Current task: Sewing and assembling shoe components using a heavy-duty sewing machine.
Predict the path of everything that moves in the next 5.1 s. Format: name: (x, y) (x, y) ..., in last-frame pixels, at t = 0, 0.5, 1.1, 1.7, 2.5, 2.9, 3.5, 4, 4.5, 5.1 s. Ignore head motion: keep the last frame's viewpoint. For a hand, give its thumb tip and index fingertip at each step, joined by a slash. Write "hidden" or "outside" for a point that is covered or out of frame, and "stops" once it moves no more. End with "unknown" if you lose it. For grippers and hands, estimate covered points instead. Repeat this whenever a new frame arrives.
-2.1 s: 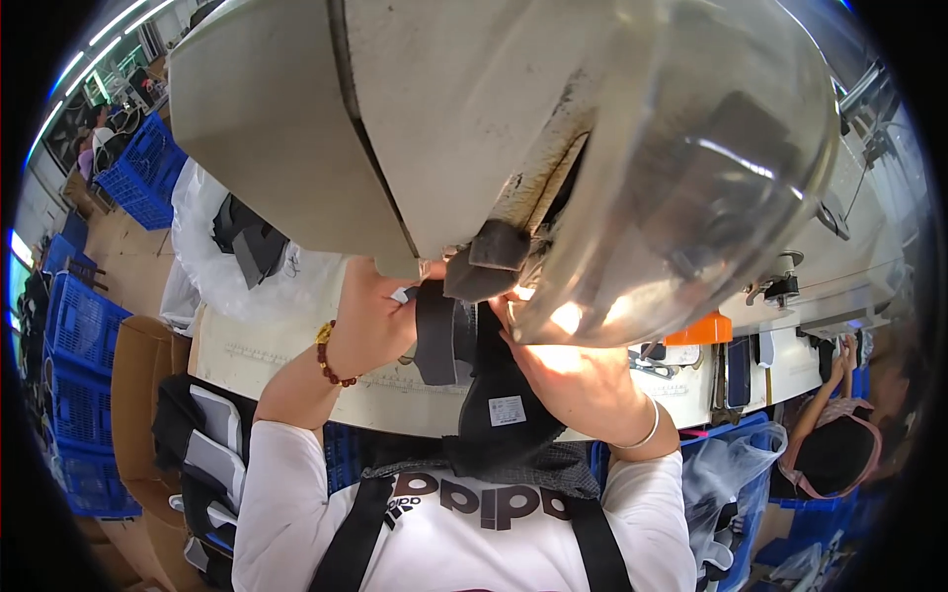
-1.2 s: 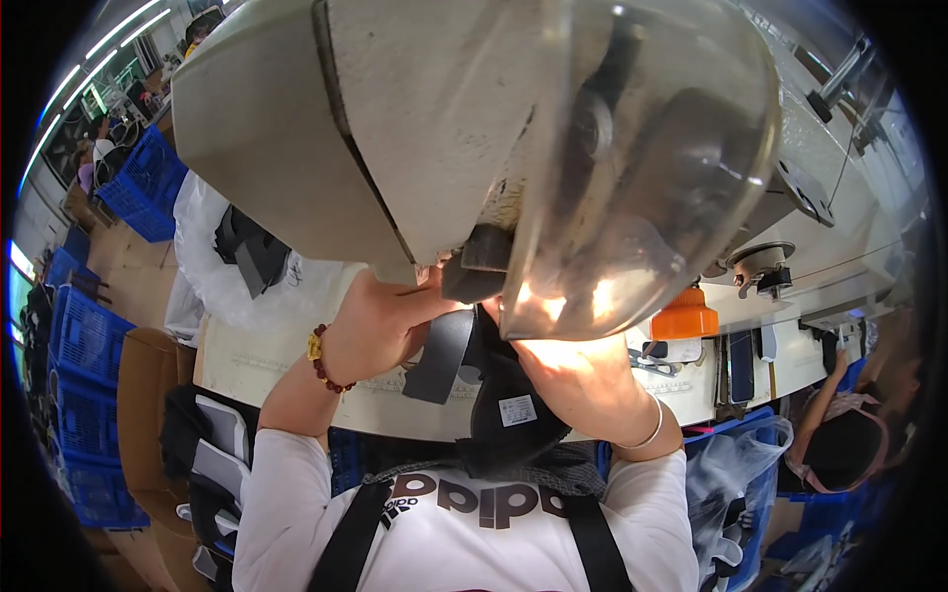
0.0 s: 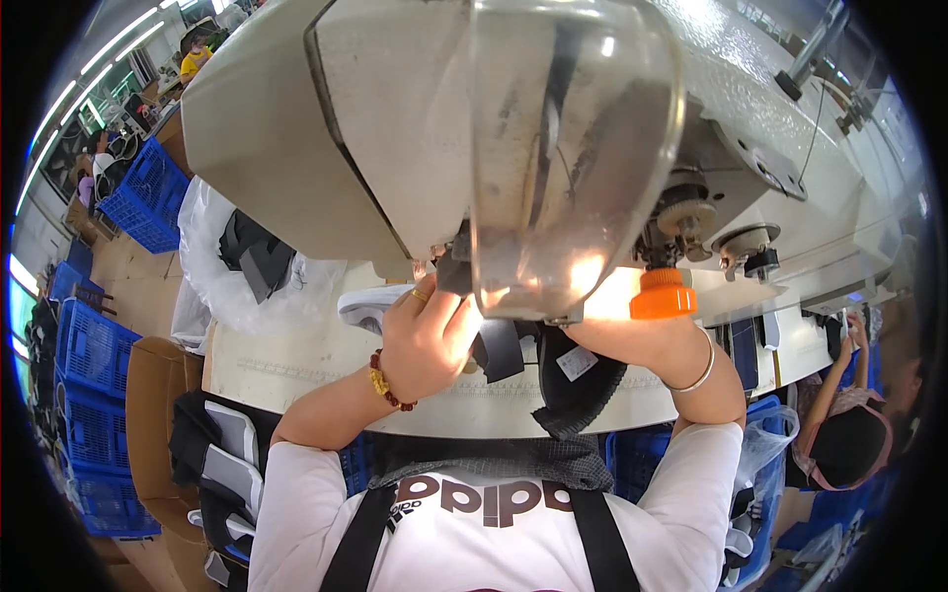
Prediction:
black and grey shoe upper with heel strip: (533, 352) (504, 323) (493, 334) (493, 322) (496, 300) (495, 319) (493, 317) (478, 321) (481, 333) (484, 343)
left hand: (466, 309)/(471, 289) (471, 306)/(476, 306) (464, 305)/(486, 289) (460, 304)/(487, 282) (508, 318)/(521, 287) (465, 292)/(486, 280) (439, 289)/(450, 273) (439, 302)/(451, 275) (441, 310)/(463, 292) (447, 325)/(472, 290)
right hand: (547, 314)/(518, 294) (571, 329)/(530, 279) (522, 344)/(488, 274) (521, 310)/(494, 271) (520, 341)/(504, 292) (530, 316)/(497, 275) (541, 311)/(491, 278) (538, 317)/(488, 284) (520, 324)/(482, 287) (527, 319)/(488, 298)

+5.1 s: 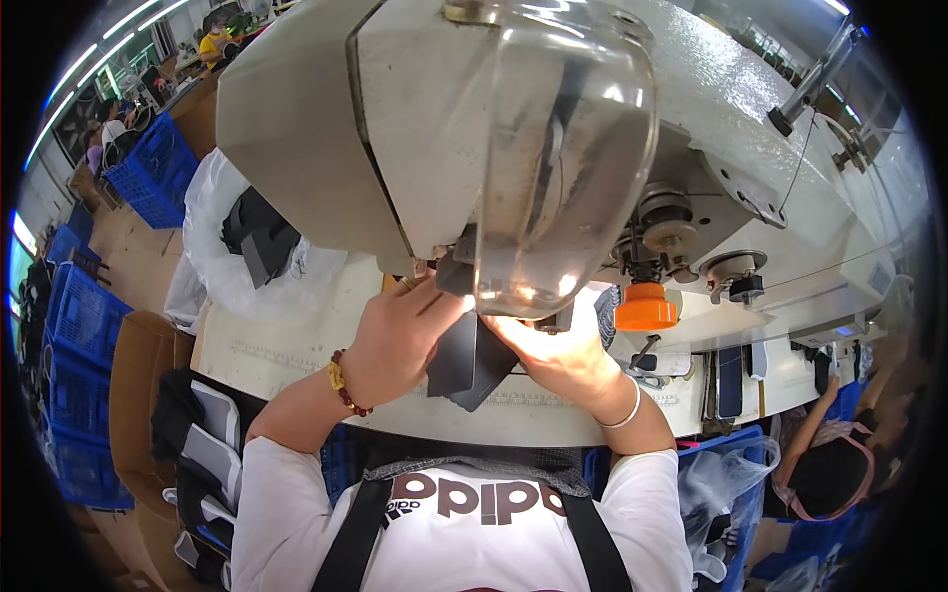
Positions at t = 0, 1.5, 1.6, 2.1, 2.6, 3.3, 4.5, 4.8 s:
black and grey shoe upper with heel strip: (474, 348) (489, 347) (490, 346) (495, 340) (472, 332) (483, 336) (497, 344) (498, 336)
left hand: (440, 327)/(467, 295) (443, 329)/(457, 313) (442, 327)/(457, 311) (444, 320)/(451, 308) (429, 320)/(456, 306) (448, 328)/(461, 318) (451, 343)/(449, 339) (449, 323)/(443, 320)
right hand: (518, 329)/(482, 304) (539, 330)/(521, 321) (538, 331)/(504, 302) (543, 325)/(524, 308) (507, 358)/(500, 357) (512, 363)/(511, 364) (528, 331)/(541, 312) (521, 329)/(530, 299)

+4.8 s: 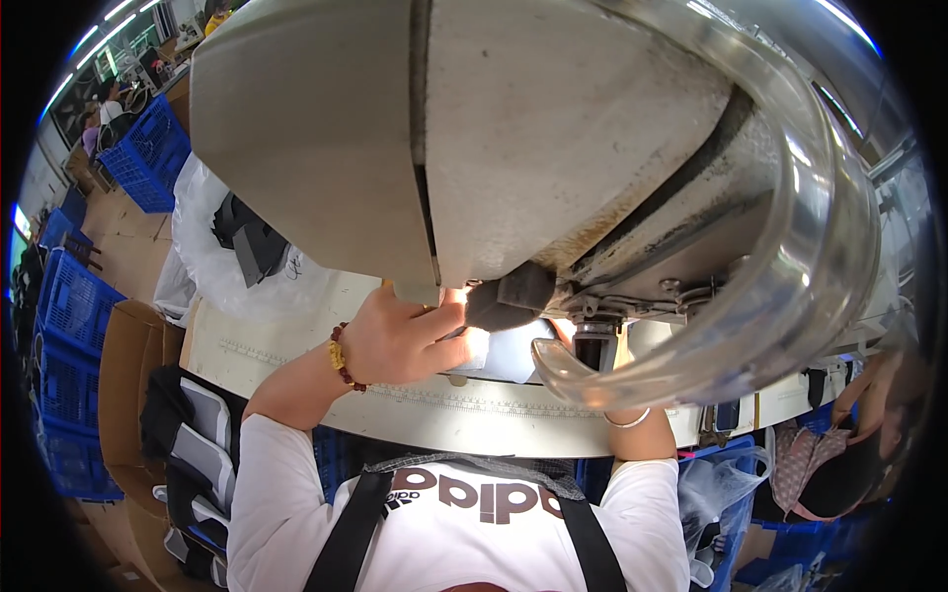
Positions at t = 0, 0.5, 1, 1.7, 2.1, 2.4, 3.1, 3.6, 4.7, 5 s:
black and grey shoe upper with heel strip: (507, 349) (485, 332) (502, 324) (512, 332) (510, 333) (505, 329) hidden hidden (423, 330) (417, 324)
left hand: (456, 334)/(450, 332) (457, 333)/(448, 327) (452, 323)/(462, 313) (456, 341)/(466, 327) (457, 336)/(462, 330) (454, 315)/(442, 319) (462, 284)/(478, 291) (463, 296)/(470, 303) (417, 290)/(428, 275) (427, 309)/(417, 316)
right hand: (531, 342)/(541, 311) (545, 317)/(540, 282) (528, 326)/(514, 320) (544, 315)/(537, 306) (557, 299)/(552, 290) (556, 296)/(553, 288) (545, 285)/(545, 279) (549, 285)/(551, 280) (635, 394)/(641, 379) (620, 383)/(621, 372)

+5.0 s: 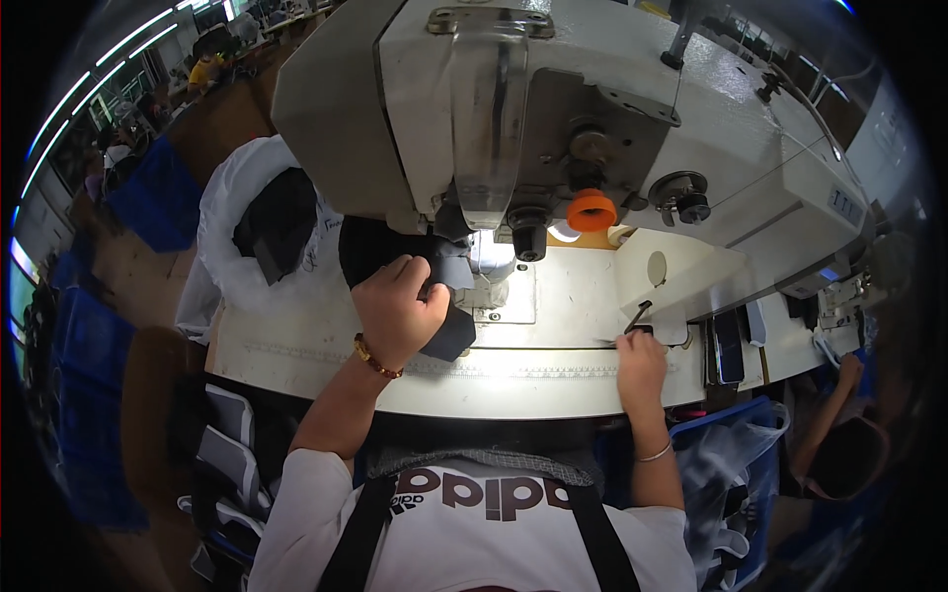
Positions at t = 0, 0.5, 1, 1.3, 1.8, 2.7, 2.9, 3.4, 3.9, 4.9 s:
black and grey shoe upper with heel strip: (415, 281) (395, 282) (354, 293) (224, 388) (168, 572) (221, 576) stops
metal thread snips: (619, 342) (497, 257) (542, 314) (556, 336) (594, 320) (648, 336) stops
black and grey shoe upper: hidden hidden (203, 447) (203, 447) (203, 447) (201, 435) (217, 389) (487, 375) (517, 352) (503, 323)
left hand: (426, 280)/(417, 285) (430, 274)/(419, 282) (340, 300)/(336, 286) (153, 367)/(166, 372) (156, 560)/(158, 570) (179, 418)/(167, 408) (238, 432)/(215, 415) (522, 431)/(539, 411) (464, 278)/(458, 272) (322, 220)/(321, 214)
right hand: (617, 345)/(617, 334) (504, 266)/(518, 252) (531, 316)/(532, 294) (554, 339)/(558, 327) (581, 326)/(597, 321) (596, 354)/(594, 345) (515, 383)/(496, 360) (497, 329)/(484, 302) (530, 306)/(513, 267) (550, 267)/(529, 256)

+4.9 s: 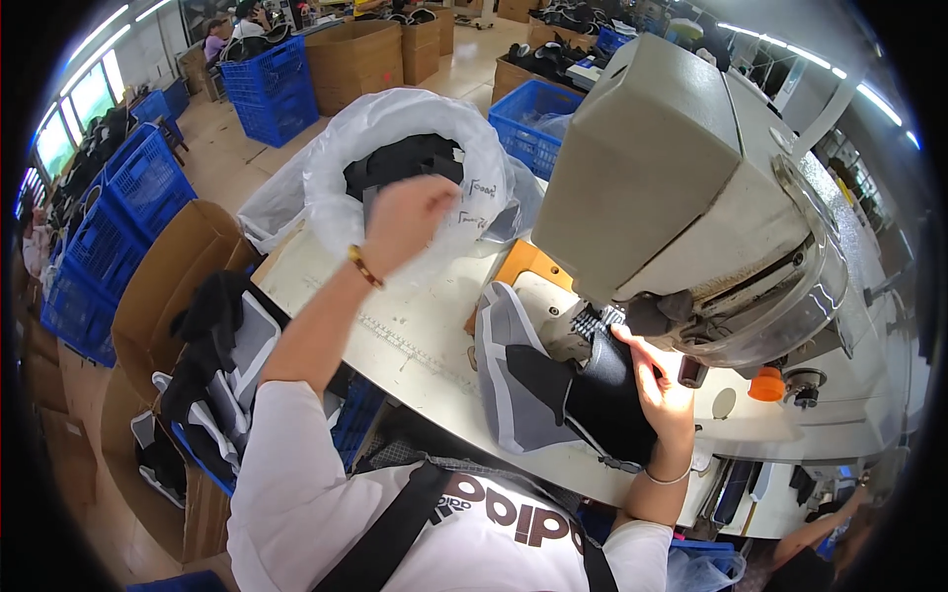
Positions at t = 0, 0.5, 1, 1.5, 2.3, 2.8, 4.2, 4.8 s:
black and grey shoe upper: (570, 385) (568, 387) (563, 391) (582, 397) (580, 409) (563, 423) stops
black heel piece with grey strip: (387, 222) (382, 224) (361, 149) (558, 355) (566, 385) (560, 385) (569, 374) (574, 373)
left hand: (454, 205)/(455, 199) (415, 224)/(405, 209) (359, 143)/(383, 124) (551, 334)/(567, 332) (550, 351)/(575, 352) (549, 346)/(548, 344) stops
right hand: (641, 358)/(630, 340) (637, 352)/(624, 333) (633, 348)/(622, 328) (624, 354)/(619, 329) (622, 364)/(625, 355) (594, 399)/(601, 403) (597, 411)/(610, 403) (598, 405)/(602, 394)

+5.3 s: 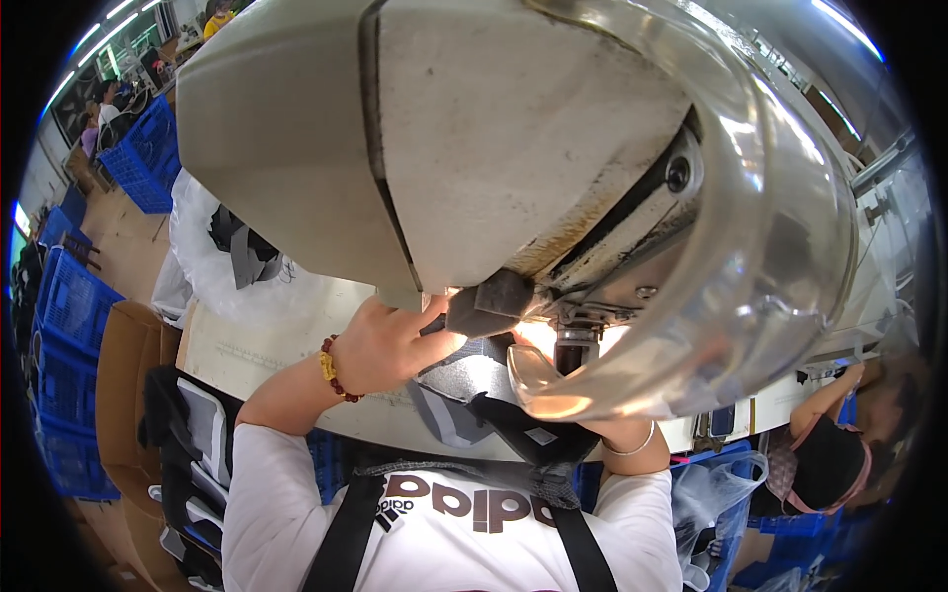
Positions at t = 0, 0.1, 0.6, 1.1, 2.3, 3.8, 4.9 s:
black and grey shoe upper: (496, 403) (494, 403) (498, 403) (497, 408) (509, 381) (488, 370) (483, 370)
black heel piece with grey strip: (464, 367) (462, 366) (464, 367) (451, 365) (459, 406) (456, 394) (435, 387)
left hand: (441, 340)/(444, 330) (440, 337)/(441, 327) (441, 348)/(443, 334) (440, 331)/(448, 320) (453, 372)/(476, 358) (442, 361)/(448, 354) (435, 341)/(447, 335)
right hand: (529, 381)/(527, 367) (527, 379)/(524, 358) (531, 383)/(520, 363) (516, 383)/(517, 359) (484, 457)/(478, 452) (530, 341)/(533, 320) (515, 364)/(511, 351)

